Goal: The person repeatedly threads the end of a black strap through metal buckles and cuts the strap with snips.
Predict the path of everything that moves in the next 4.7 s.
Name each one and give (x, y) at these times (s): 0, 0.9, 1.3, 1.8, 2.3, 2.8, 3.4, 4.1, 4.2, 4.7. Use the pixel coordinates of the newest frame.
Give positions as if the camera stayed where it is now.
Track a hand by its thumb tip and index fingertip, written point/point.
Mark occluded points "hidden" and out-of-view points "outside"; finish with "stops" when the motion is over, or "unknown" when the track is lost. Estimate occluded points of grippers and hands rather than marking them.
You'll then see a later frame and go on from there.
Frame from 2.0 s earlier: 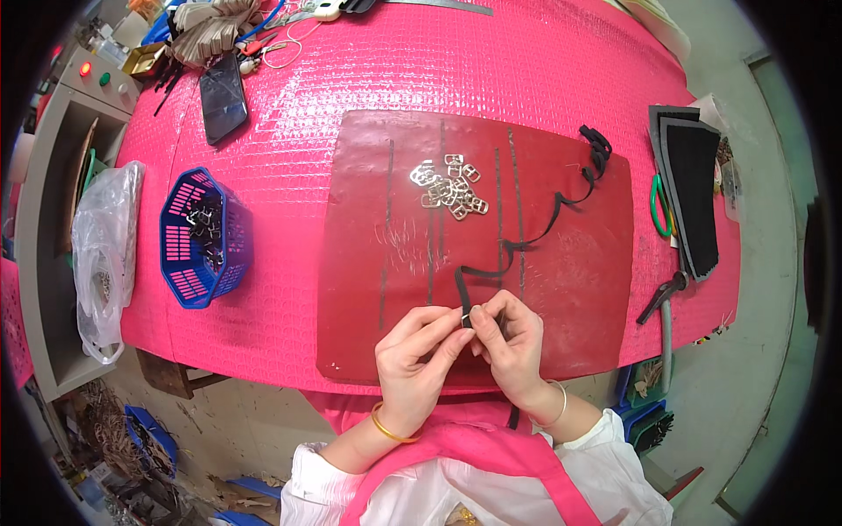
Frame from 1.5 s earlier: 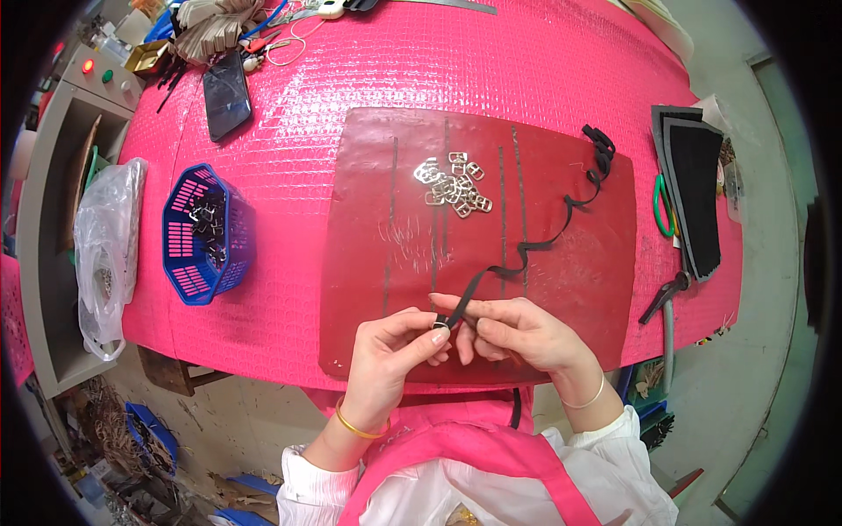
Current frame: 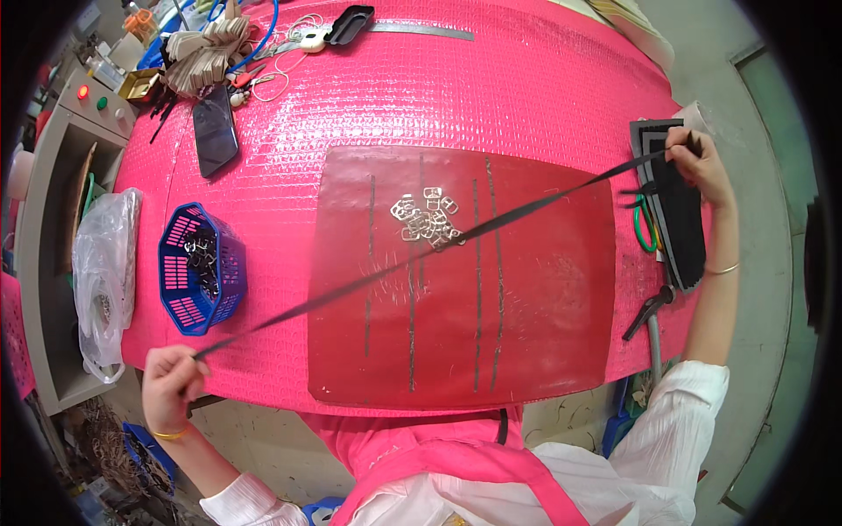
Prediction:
long black strap: (467, 235) (591, 231) (598, 237) (603, 236) (601, 238) (573, 235) (560, 235) (542, 230) (540, 230) (531, 229)
thread snips with black blades and red handles: hidden hidden (517, 313) (522, 315) (517, 299) (479, 303) (495, 330) (505, 335) stops
silver metal buckle: hidden hidden hidden hidden (415, 287) (417, 329) (435, 327) (449, 328) stops
left hand: (196, 361)/(209, 373) (447, 335)/(449, 331) (404, 242)/(400, 234) (407, 247)/(397, 229) (403, 278)/(411, 276) (404, 328)/(417, 314) (422, 329)/(426, 315) (443, 335)/(447, 333) (443, 335)/(445, 333) (441, 338)/(441, 339)
right hand: (664, 144)/(664, 147) (467, 327)/(464, 315) (481, 314)/(481, 312) (486, 316)/(485, 313) (477, 297)/(478, 298) (440, 315)/(440, 319) (447, 331)/(445, 323) (474, 331)/(471, 327) (471, 327)/(471, 323) (468, 328)/(470, 322)

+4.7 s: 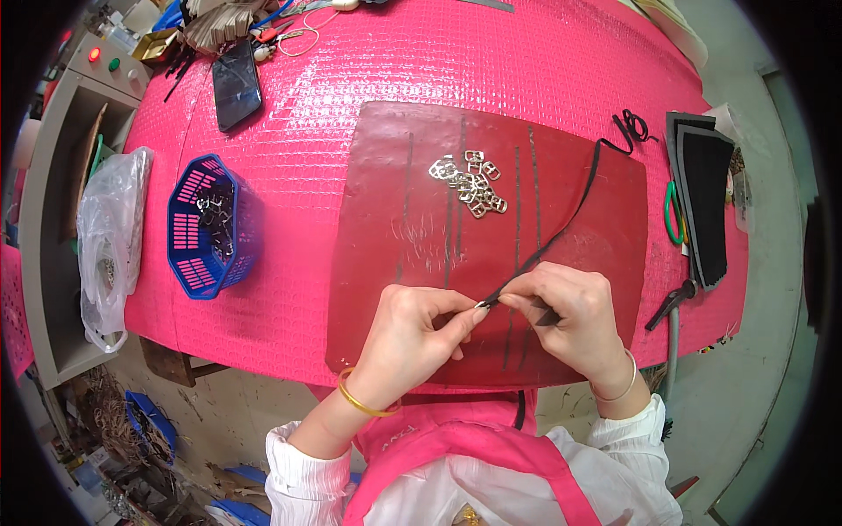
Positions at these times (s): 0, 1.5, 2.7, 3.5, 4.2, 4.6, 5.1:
long black strap: (581, 204) (588, 213) (575, 219) (575, 220) (582, 219) (590, 210) (611, 197)
thread snips with black blades and red handles: (547, 314) hidden (518, 334) hidden hidden (555, 328) (558, 299)
silver metal buckle: (484, 304) (466, 303) (472, 310) (452, 320) hidden hidden hidden
left hand: (479, 311)/(478, 312) (468, 318)/(469, 308) (471, 317)/(477, 299) (450, 324)/(459, 312) (262, 260)/(249, 234) (470, 307)/(468, 293) (458, 204)/(454, 191)
right hand: (509, 302)/(514, 295) (483, 318)/(475, 303) (481, 321)/(488, 320) (497, 309)/(461, 298) (483, 317)/(450, 302) (499, 330)/(493, 285) (524, 289)/(515, 283)

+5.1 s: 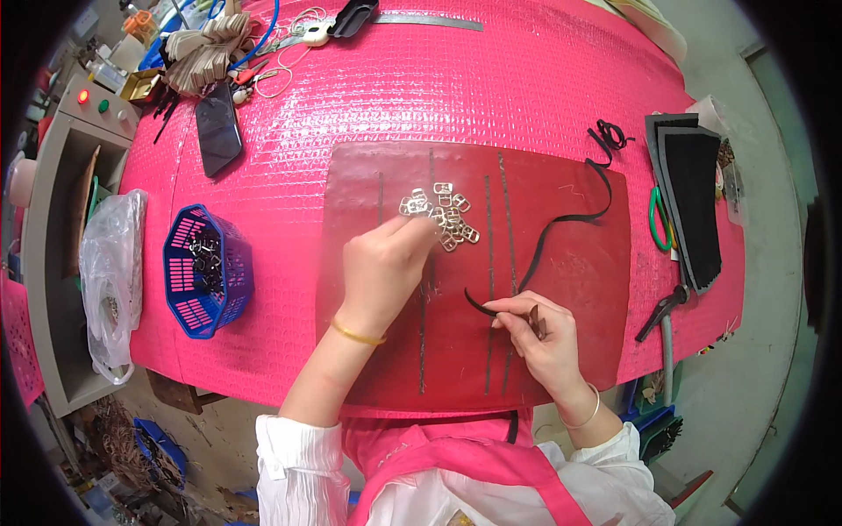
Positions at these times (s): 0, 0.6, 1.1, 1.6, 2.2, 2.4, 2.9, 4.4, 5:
long black strap: (585, 217) (582, 229) (572, 237) (551, 234) (538, 234) (537, 235) (543, 233) (511, 203) (527, 239)
thread snips with black blades and red handles: (535, 323) (518, 297) (495, 312) (523, 353) (533, 345) (506, 388) (483, 353) (496, 342) (512, 349)
silver metal buckle: (435, 217) (433, 333) (450, 346) (461, 348) (464, 330) (471, 324) (459, 325) (449, 331) (443, 349)
left hand: (432, 237)/(427, 226) (420, 328)/(434, 313) (436, 345)/(445, 323) (460, 343)/(471, 308) (460, 338)/(456, 339) (467, 334)/(465, 335) (458, 338)/(457, 324) (449, 350)/(446, 333) (439, 356)/(447, 343)
right hand: (501, 316)/(492, 310) (478, 314)/(473, 314) (454, 332)/(453, 326) (473, 348)/(475, 340) (487, 331)/(494, 330) (480, 349)/(483, 343) (475, 340)/(468, 327) (458, 337)/(454, 347) (463, 352)/(436, 351)

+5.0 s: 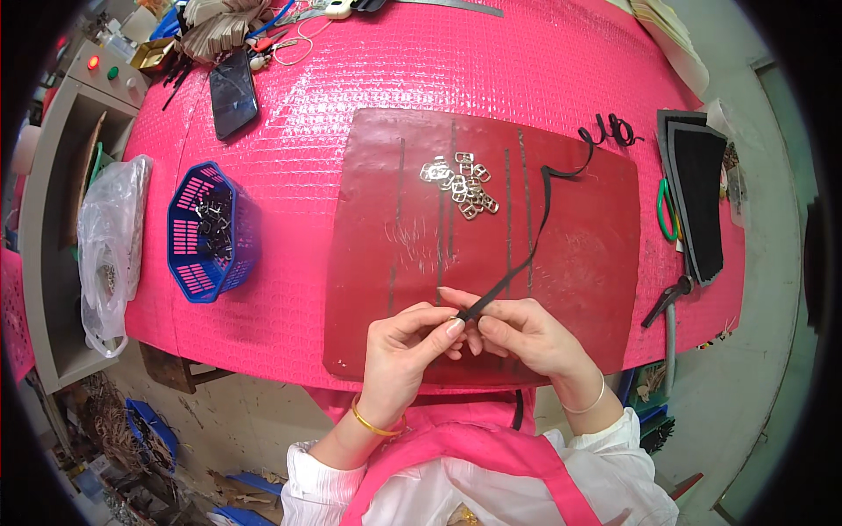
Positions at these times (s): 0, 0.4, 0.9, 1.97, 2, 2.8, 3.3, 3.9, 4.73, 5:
long black strap: (546, 210) (554, 209) (551, 197) (587, 205) (586, 205) (586, 221) (571, 213) (570, 220) stops
thread snips with black blades and red handles: (529, 321) (540, 326) (556, 332) (529, 270) (527, 270) (529, 318) (539, 319) (518, 372) (491, 340) (493, 350)
silver metal buckle: (458, 320) (252, 263) hidden hidden hidden hidden hidden hidden hidden hidden
silver metal buckle: hidden hidden hidden (458, 289) (457, 292) (476, 308) (487, 303) (494, 302) (471, 302) (473, 307)
left hand: (454, 326)/(462, 314) (264, 280)/(255, 261) (474, 303)/(471, 293) (446, 289)/(455, 275) (446, 292)/(455, 277) (464, 314)/(464, 297) (484, 314)/(484, 308) (488, 307)/(494, 308) (467, 308)/(470, 297) (468, 313)/(472, 302)
right hand: (479, 322)/(450, 322) (480, 317)/(472, 346) (498, 340)/(494, 289) (489, 269)/(490, 271) (488, 273)/(488, 276) (483, 316)/(489, 301) (510, 310)/(503, 301) (510, 329)/(508, 310) (478, 336)/(479, 324) (489, 330)/(485, 317)

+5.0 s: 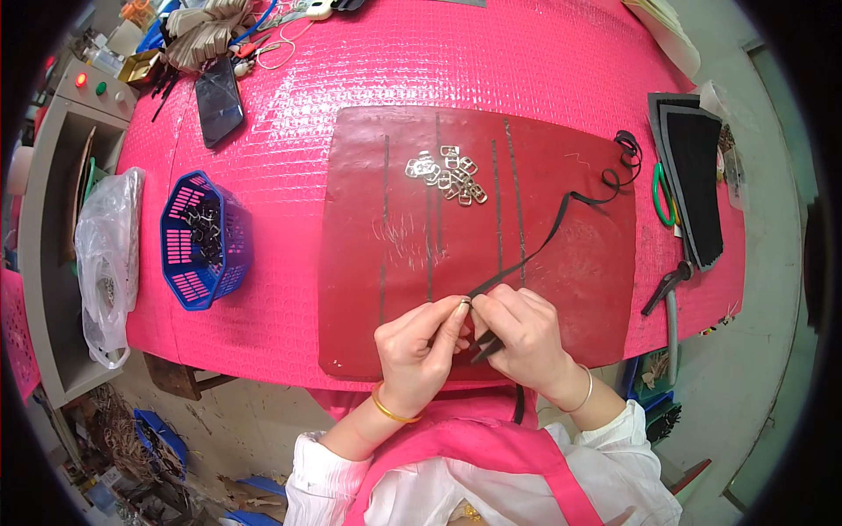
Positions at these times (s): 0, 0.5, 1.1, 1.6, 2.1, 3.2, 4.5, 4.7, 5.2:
long black strap: (560, 214) (564, 216) (563, 220) (565, 222) (559, 221) (563, 219) (575, 227) (582, 232) (583, 230)
thread snips with black blades and red handles: (488, 345) (492, 334) (489, 346) (504, 352) (493, 349) hidden hidden hidden hidden
silver metal buckle: (466, 301) (466, 309) (463, 318) (469, 324) (465, 322) (465, 328) (446, 324) (450, 330) hidden
left hand: (460, 307)/(464, 297) (459, 318)/(459, 300) (466, 329)/(452, 323) (471, 334)/(455, 330) (469, 334)/(451, 331) (469, 344)/(468, 333) (442, 331)/(450, 321) (447, 336)/(455, 328) (208, 235)/(196, 220)
right hand: (484, 323)/(478, 311) (484, 321)/(481, 307) (480, 328)/(472, 313) (484, 338)/(482, 326) (485, 332)/(479, 320) (478, 329)/(474, 319) (485, 321)/(453, 299) (470, 337)/(437, 311) (466, 332)/(491, 361)

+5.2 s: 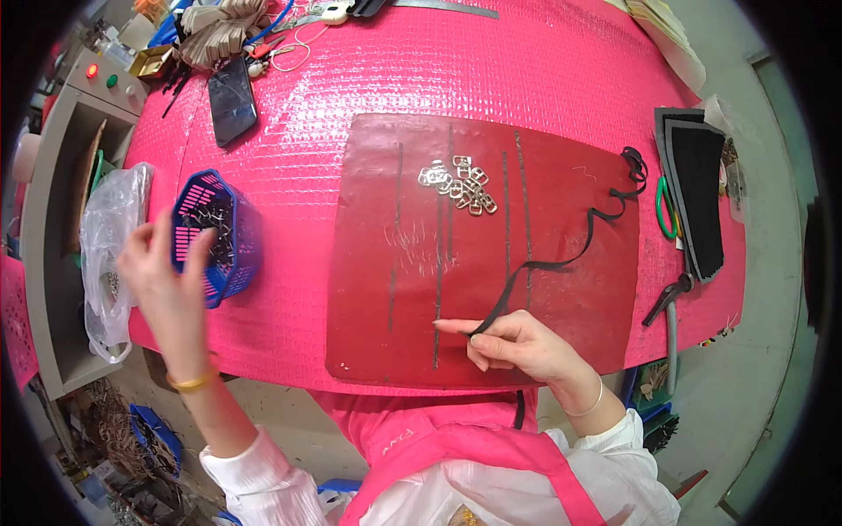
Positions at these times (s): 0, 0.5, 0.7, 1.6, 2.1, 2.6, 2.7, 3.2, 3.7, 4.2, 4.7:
long black strap: (587, 242) (600, 231) (609, 230) (591, 226) (577, 221) (587, 239) (590, 240) (570, 239) stops
thread snips with black blades and red handles: hidden hidden (569, 300) (537, 281) (518, 291) (528, 305) (536, 305) (543, 325) (553, 334) (557, 309) (503, 332)
silver metal buckle: hidden hidden hidden (450, 309) (455, 321) (471, 328) (473, 325) (479, 313) (495, 330) (483, 299) (475, 296)
left hand: (219, 236)/(207, 220) (479, 301)/(477, 292) (486, 205)/(477, 200) (436, 305)/(443, 291) (440, 318)/(452, 295) (455, 327)/(464, 303) (459, 328)/(467, 307) (470, 321)/(471, 306) (492, 319)/(504, 285) (479, 308)/(476, 308) (468, 306)/(470, 300)
right hand: (472, 338)/(495, 367) (507, 309)/(505, 293) (526, 296)/(524, 294) (495, 296)/(484, 291) (489, 303)/(481, 296) (482, 318)/(478, 309) (487, 319)/(483, 309) (491, 318)/(487, 310) (506, 327)/(507, 320) (510, 298)/(517, 294) (491, 323)/(483, 311)

